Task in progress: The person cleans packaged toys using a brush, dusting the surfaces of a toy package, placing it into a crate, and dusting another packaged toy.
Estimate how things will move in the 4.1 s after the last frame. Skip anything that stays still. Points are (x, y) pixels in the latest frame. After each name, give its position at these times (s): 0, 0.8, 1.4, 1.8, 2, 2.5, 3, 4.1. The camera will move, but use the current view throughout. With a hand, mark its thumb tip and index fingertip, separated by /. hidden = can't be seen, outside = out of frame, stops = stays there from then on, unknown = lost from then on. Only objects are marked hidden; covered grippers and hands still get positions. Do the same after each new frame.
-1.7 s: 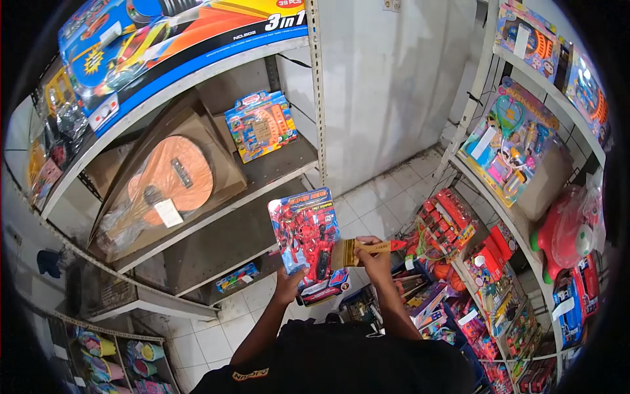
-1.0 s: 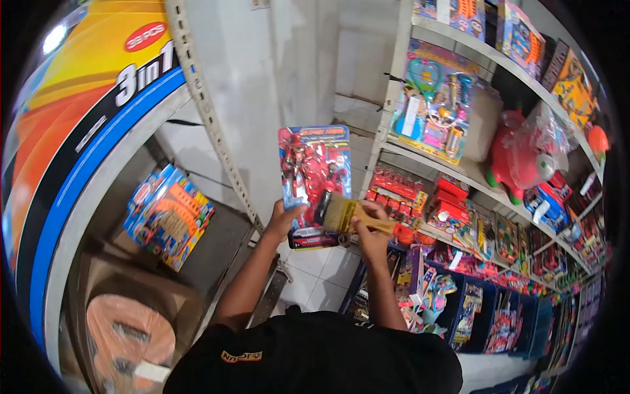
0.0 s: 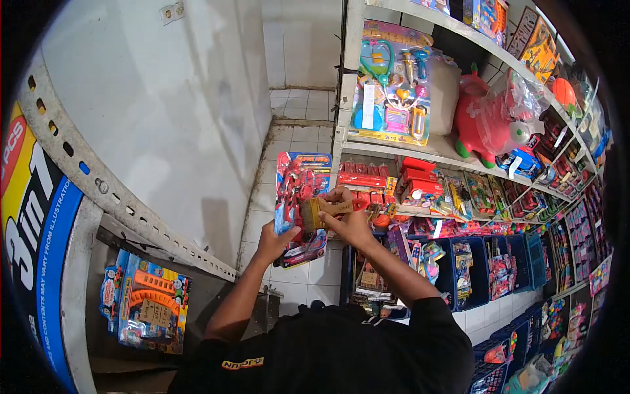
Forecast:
red and blue superhero toy package: (299, 202) (289, 201) (284, 200) (283, 201) (280, 200) (278, 190) (276, 179) (287, 204)
wooden paintbrush with red tip: (326, 210) (310, 230) (285, 290) (267, 300) (338, 275) (352, 312) (305, 265) (304, 216)
left hand: (299, 228)/(292, 227) (283, 220)/(284, 220) (269, 214)/(273, 212) (270, 215)/(274, 210) (271, 216)/(275, 212) (271, 219)/(275, 217) (274, 223)/(277, 221) (285, 227)/(284, 223)
right hand: (323, 213)/(329, 198) (304, 231)/(305, 222) (321, 322)/(297, 313) (297, 334)/(272, 323) (291, 335)/(267, 324) (259, 352)/(239, 338) (261, 348)/(240, 332) (292, 214)/(289, 194)

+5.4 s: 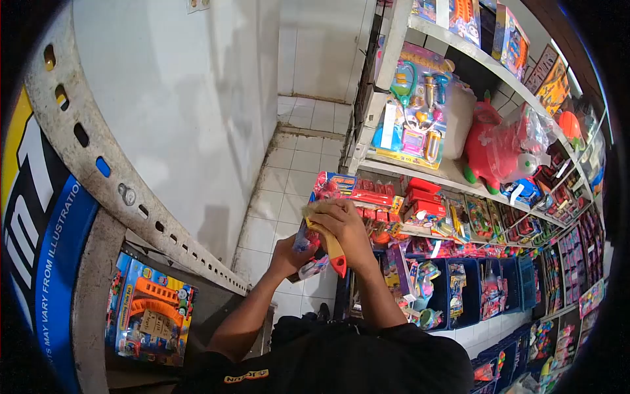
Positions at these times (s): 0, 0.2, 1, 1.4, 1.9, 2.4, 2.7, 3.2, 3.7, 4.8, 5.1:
red and blue superhero toy package: (313, 236) (322, 227) (326, 225) (314, 217) (324, 226) (307, 213) (319, 219) (320, 220) (323, 224) (304, 215) (305, 212)
wooden paintbrush with red tip: (327, 236) (346, 216) (381, 200) (357, 214) (380, 202) (368, 204) (380, 199) (364, 214) (378, 205) (333, 232) (328, 231)
left hand: (316, 249)/(311, 241) (318, 250)/(311, 240) (311, 251)/(308, 250) (300, 240)/(300, 236) (309, 249)/(306, 249) (296, 235)/(298, 228) (305, 242)/(305, 238) (307, 244)/(307, 238) (311, 248)/(309, 245) (291, 228)/(297, 232) (295, 229)/(298, 229)
right hand: (318, 233)/(315, 217) (337, 211)/(336, 197) (367, 195)/(371, 181) (352, 220)/(348, 204) (370, 198)/(372, 186) (357, 210)/(359, 199) (366, 202)/(380, 178) (352, 210)/(391, 180) (365, 202)/(396, 179) (318, 240)/(325, 226) (316, 239)/(323, 226)

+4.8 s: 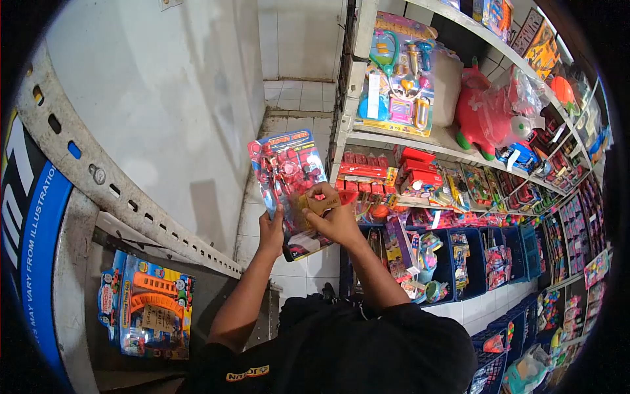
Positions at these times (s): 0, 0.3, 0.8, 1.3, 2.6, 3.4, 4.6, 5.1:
red and blue superhero toy package: (292, 190) (293, 188) (281, 181) (276, 184) (270, 196) (272, 188) (300, 193) (289, 187)
wooden paintbrush with red tip: (321, 204) (316, 204) (306, 218) (298, 224) (347, 218) (363, 201) (368, 186) (346, 192)
left hand: (280, 205)/(287, 208) (284, 205)/(288, 205) (278, 203)/(282, 201) (273, 208)/(281, 204) (271, 210)/(271, 201) (276, 216)/(273, 200) (295, 223)/(293, 206) (290, 216)/(286, 206)
right hand: (307, 213)/(312, 199) (304, 212)/(310, 198) (295, 228)/(299, 214) (288, 230)/(295, 215) (338, 230)/(335, 219) (356, 200)/(360, 192) (362, 181)/(369, 170) (333, 190)/(337, 179)

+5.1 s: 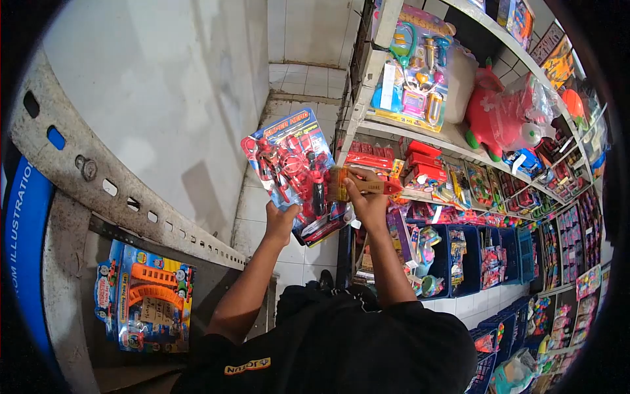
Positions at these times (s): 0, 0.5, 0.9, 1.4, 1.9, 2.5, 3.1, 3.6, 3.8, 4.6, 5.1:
red and blue superhero toy package: (299, 175) (294, 172) (294, 172) (305, 176) (318, 186) (315, 184) (327, 198) (326, 192) (318, 188) (322, 188) (330, 194)
wooden paintbrush with red tip: (359, 185) (342, 192) (341, 199) (362, 187) (368, 182) (357, 189) (382, 181) (383, 181) (366, 192) (373, 195) (381, 186)
left hand: (298, 205)/(295, 195) (296, 204)/(292, 195) (294, 205)/(291, 194) (302, 208)/(300, 198) (309, 216)/(310, 204) (305, 211)/(304, 198) (314, 223)/(316, 210) (311, 220)/(313, 207) (308, 216)/(309, 205) (310, 216)/(311, 206) (317, 221)/(314, 205)
right hand: (346, 182)/(351, 171) (334, 192)/(335, 185) (332, 199)/(334, 191) (350, 191)/(356, 170) (354, 181)/(366, 162) (348, 196)/(348, 178) (365, 179)/(376, 160) (371, 177)/(375, 160) (358, 190)/(353, 178) (359, 197)/(353, 186) (368, 182)/(367, 171)

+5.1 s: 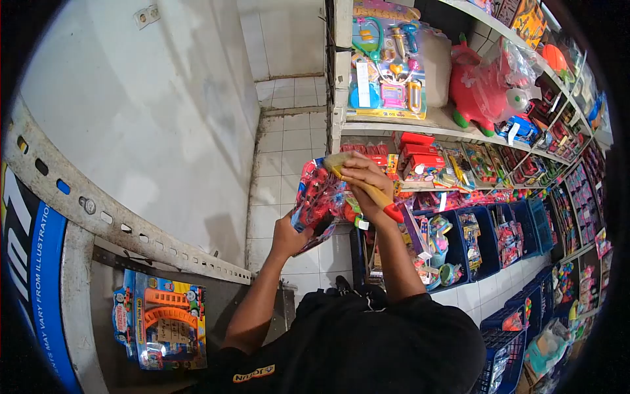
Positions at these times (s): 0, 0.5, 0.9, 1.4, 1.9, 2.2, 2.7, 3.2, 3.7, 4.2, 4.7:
red and blue superhero toy package: (319, 200) (310, 220) (322, 206) (324, 203) (307, 191) (316, 201) (317, 203) (327, 206) (323, 205) (312, 199) (309, 199)
wooden paintbrush with red tip: (360, 183) (326, 212) (353, 183) (364, 177) (323, 244) (268, 378) (317, 294) (343, 216) (336, 227) (335, 228) (333, 236)
left hand: (311, 227)/(306, 212) (310, 229)/(305, 213) (312, 230)/(311, 213) (310, 231)/(310, 213) (304, 218)/(303, 206) (309, 226)/(308, 212) (310, 229)/(310, 216) (323, 234)/(322, 215) (314, 230)/(315, 215) (303, 213)/(308, 208) (296, 211)/(301, 207)
right hand: (348, 182)/(343, 171) (318, 217)/(310, 209) (338, 180)/(334, 166) (348, 180)/(354, 159) (310, 254)/(302, 246) (268, 382)/(246, 382) (303, 315)/(297, 314) (328, 214)/(335, 200) (323, 226)/(329, 212) (324, 228)/(331, 215) (323, 238)/(327, 225)

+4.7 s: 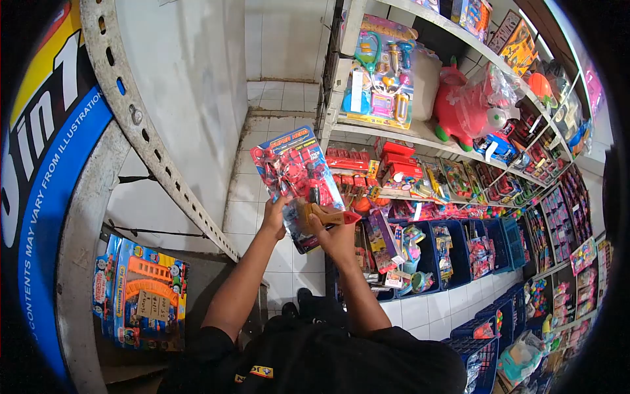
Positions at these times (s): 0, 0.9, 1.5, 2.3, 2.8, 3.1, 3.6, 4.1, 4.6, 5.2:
red and blue superhero toy package: (300, 185) (299, 183) (294, 181) (281, 184) (289, 187) (293, 185) (299, 189) (299, 189) (281, 181) (294, 190)
wooden paintbrush with red tip: (323, 217) (318, 219) (321, 220) (324, 251) (354, 245) (372, 236) (364, 223) (353, 189) (327, 207) (346, 201)
left hand: (287, 195)/(292, 192) (290, 191)/(290, 191) (288, 191)/(282, 194) (268, 187)/(271, 184) (271, 188)/(276, 184) (274, 188)/(278, 186) (284, 195)/(286, 190) (289, 194)/(286, 195) (275, 187)/(269, 194) (283, 195)/(284, 199)
right hand: (313, 217)/(318, 207) (307, 220)/(308, 205) (311, 218)/(318, 207) (311, 251)/(314, 239) (345, 242)/(349, 235) (363, 233)/(366, 228) (354, 224)/(357, 217) (346, 186)/(353, 175) (319, 206)/(318, 197) (335, 199)/(338, 186)

